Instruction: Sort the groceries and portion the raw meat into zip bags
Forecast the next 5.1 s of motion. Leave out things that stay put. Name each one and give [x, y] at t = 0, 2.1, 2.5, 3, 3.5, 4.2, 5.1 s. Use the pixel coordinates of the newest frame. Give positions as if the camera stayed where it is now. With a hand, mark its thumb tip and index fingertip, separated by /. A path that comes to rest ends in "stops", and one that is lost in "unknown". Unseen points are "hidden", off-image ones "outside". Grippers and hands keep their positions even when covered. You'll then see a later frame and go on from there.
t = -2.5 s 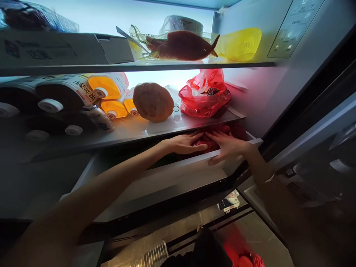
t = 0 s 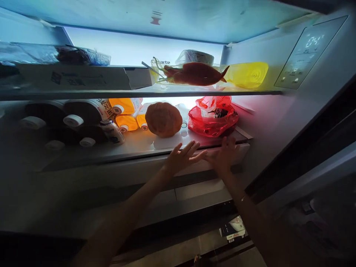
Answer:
white fridge drawer: [164, 168] [155, 188] [155, 188] hidden hidden hidden hidden
left hand: [195, 160]/[204, 152] [226, 227]/[231, 203] outside unknown

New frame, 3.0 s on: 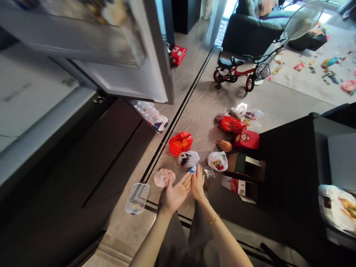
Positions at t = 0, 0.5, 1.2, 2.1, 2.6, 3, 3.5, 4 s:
left hand: [173, 175]/[190, 172] [206, 169]/[211, 166] [185, 161]/[189, 158] unknown
right hand: [195, 174]/[198, 165] [225, 171]/[223, 174] [202, 155]/[199, 155] unknown

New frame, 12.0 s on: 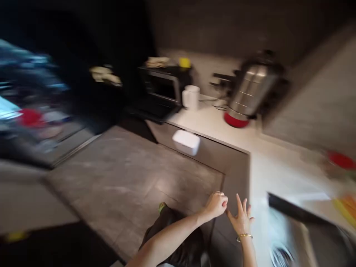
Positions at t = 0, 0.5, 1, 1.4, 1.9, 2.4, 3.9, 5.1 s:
left hand: [227, 206]/[227, 207] [64, 163]/[71, 162] [16, 154]/[25, 155] outside outside outside outside outside
right hand: [227, 208]/[232, 198] [113, 140]/[113, 140] unknown

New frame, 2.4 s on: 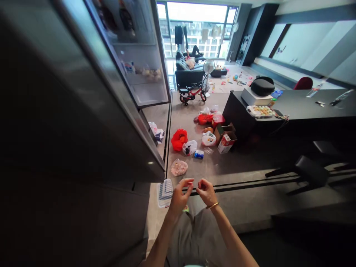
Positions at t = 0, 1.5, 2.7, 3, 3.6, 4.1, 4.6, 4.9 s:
left hand: [192, 186]/[193, 182] [201, 115]/[202, 115] [195, 123]/[194, 124] [197, 119]/[197, 120] [206, 116]/[207, 116] [195, 137]/[196, 137] [186, 149]/[186, 147] [186, 151]/[186, 152]
right hand: [197, 190]/[199, 190] [206, 117]/[204, 118] [201, 121]/[198, 123] [205, 118]/[204, 120] [215, 120]/[213, 121] [202, 135]/[201, 136] [194, 149]/[192, 149] [197, 146]/[196, 147]

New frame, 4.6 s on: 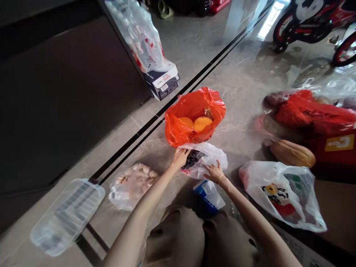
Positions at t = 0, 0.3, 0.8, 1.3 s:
white plastic bag of dark fruit: [201, 160] [201, 164] [203, 165] [198, 169]
left hand: [186, 159]/[192, 152] [181, 168]/[180, 168] [182, 169]/[181, 173] [188, 163]/[186, 166]
right hand: [206, 175]/[204, 168] [219, 180]/[216, 179] [219, 175]/[216, 171] [210, 192]/[203, 195]

